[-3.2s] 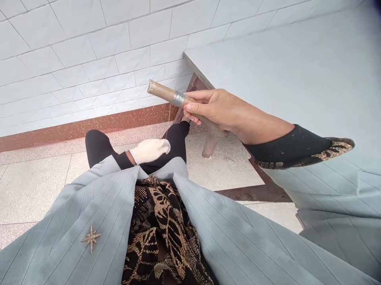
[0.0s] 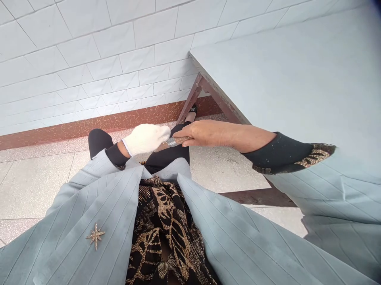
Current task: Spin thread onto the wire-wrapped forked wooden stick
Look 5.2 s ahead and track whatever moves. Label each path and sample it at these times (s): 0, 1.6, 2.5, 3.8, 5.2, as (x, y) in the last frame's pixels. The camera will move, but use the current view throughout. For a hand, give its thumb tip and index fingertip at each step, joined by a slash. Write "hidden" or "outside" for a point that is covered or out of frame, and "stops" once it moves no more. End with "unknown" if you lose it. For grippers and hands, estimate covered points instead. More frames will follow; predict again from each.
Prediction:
wire-wrapped forked wooden stick: (181, 140) (184, 119) (180, 140) (184, 147) (187, 114)
small white thread spool: (167, 132) (165, 143) (163, 128) (155, 129) (167, 148)
left hand: (165, 135)/(163, 136) (164, 142)/(164, 150) (159, 130)/(160, 132) (154, 129)/(155, 132) (166, 148)/(166, 155)
right hand: (182, 142)/(176, 145) (175, 128)/(164, 121) (179, 143)/(166, 142) (183, 152)/(166, 153) (178, 121)/(170, 105)

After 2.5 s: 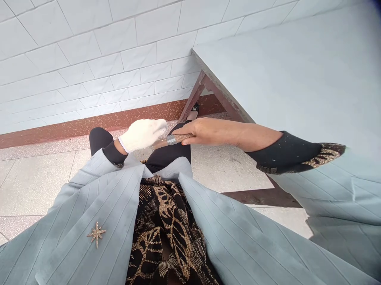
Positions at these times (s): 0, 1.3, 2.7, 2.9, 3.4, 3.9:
wire-wrapped forked wooden stick: (181, 139) (185, 146) (189, 112) (188, 114) (189, 111) (190, 108)
small white thread spool: (164, 127) (157, 128) (168, 147) (170, 148) (164, 133) (169, 148)
left hand: (160, 128)/(161, 131) (155, 128)/(156, 131) (167, 147)/(167, 154) (169, 148)/(167, 154) (162, 135)/(161, 137) (168, 149)/(168, 155)
right hand: (180, 142)/(167, 141) (185, 150)/(167, 152) (180, 119)/(171, 103) (181, 120)/(172, 108) unknown

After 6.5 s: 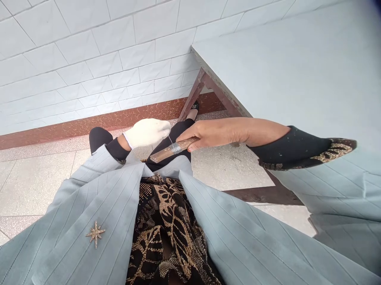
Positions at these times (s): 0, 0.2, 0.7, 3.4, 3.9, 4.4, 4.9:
wire-wrapped forked wooden stick: (187, 143) (188, 122) (188, 115) (186, 136) (192, 107) (188, 137) (187, 115)
small white thread spool: (167, 127) (167, 134) (178, 149) (157, 128) (173, 147) (163, 129) (169, 143)
left hand: (165, 131)/(164, 135) (166, 132)/(166, 140) (176, 151)/(171, 155) (160, 128)/(158, 133) (171, 149)/(170, 155) (160, 131)/(160, 133) (168, 144)/(167, 151)
right hand: (186, 148)/(188, 152) (182, 131)/(174, 128) (185, 121)/(182, 119) (184, 146)/(172, 146) (183, 114)/(180, 110) (186, 138)/(181, 137) (176, 122)/(171, 115)

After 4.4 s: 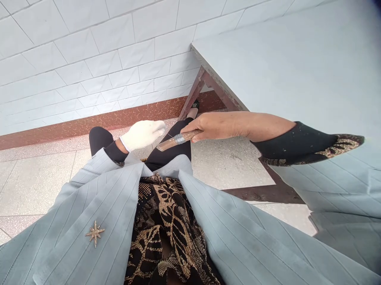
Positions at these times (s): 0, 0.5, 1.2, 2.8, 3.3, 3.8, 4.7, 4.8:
wire-wrapped forked wooden stick: (188, 136) (187, 114) (186, 141) (122, 109) (126, 113) (124, 122) (129, 131) (130, 131)
small white thread spool: (163, 128) (169, 142) (163, 132) (118, 121) (120, 129) stops
left hand: (160, 130)/(160, 132) (168, 143)/(167, 150) (163, 133)/(162, 137) (117, 117)/(119, 122) (120, 128)/(120, 132) stops
right hand: (186, 137)/(181, 136) (176, 120)/(171, 114) (184, 148)/(177, 148) (119, 116)/(112, 110) (126, 117)/(127, 114) (124, 128)/(120, 130) unknown

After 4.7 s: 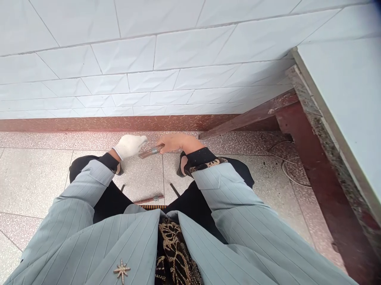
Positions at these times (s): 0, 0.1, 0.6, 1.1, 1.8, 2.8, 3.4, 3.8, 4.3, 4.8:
wire-wrapped forked wooden stick: (160, 151) (160, 152) (160, 131) (161, 129) (163, 126) (161, 128) (161, 155) (165, 123) (160, 138) (163, 135)
small white thread spool: (143, 141) (143, 140) (146, 147) (146, 142) (146, 146) (144, 143) (148, 146) (148, 146) (150, 151) (143, 141)
left hand: (144, 143)/(143, 144) (145, 142)/(144, 144) (147, 147)/(145, 150) (146, 143)/(145, 145) (148, 145)/(145, 148) (144, 143)/(144, 144) (147, 146)/(148, 149) (147, 146)/(150, 149) (151, 152)/(148, 154) (144, 141)/(144, 142)

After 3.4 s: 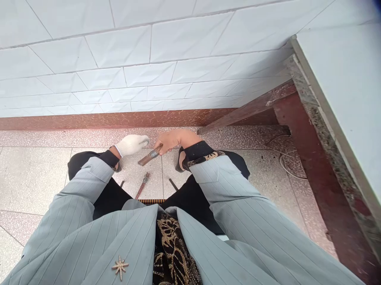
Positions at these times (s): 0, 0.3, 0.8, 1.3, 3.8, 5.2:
wire-wrapped forked wooden stick: (159, 150) (162, 117) (158, 133) (160, 129) (160, 128) (161, 133)
left hand: (145, 142)/(146, 144) (146, 142)/(148, 144) (149, 147)/(146, 149) (142, 136)/(142, 137) unknown
right hand: (161, 154)/(158, 154) (155, 121)/(157, 121) (158, 138)/(156, 137) (155, 137)/(148, 135) (155, 136)/(150, 133) (161, 138)/(158, 137)

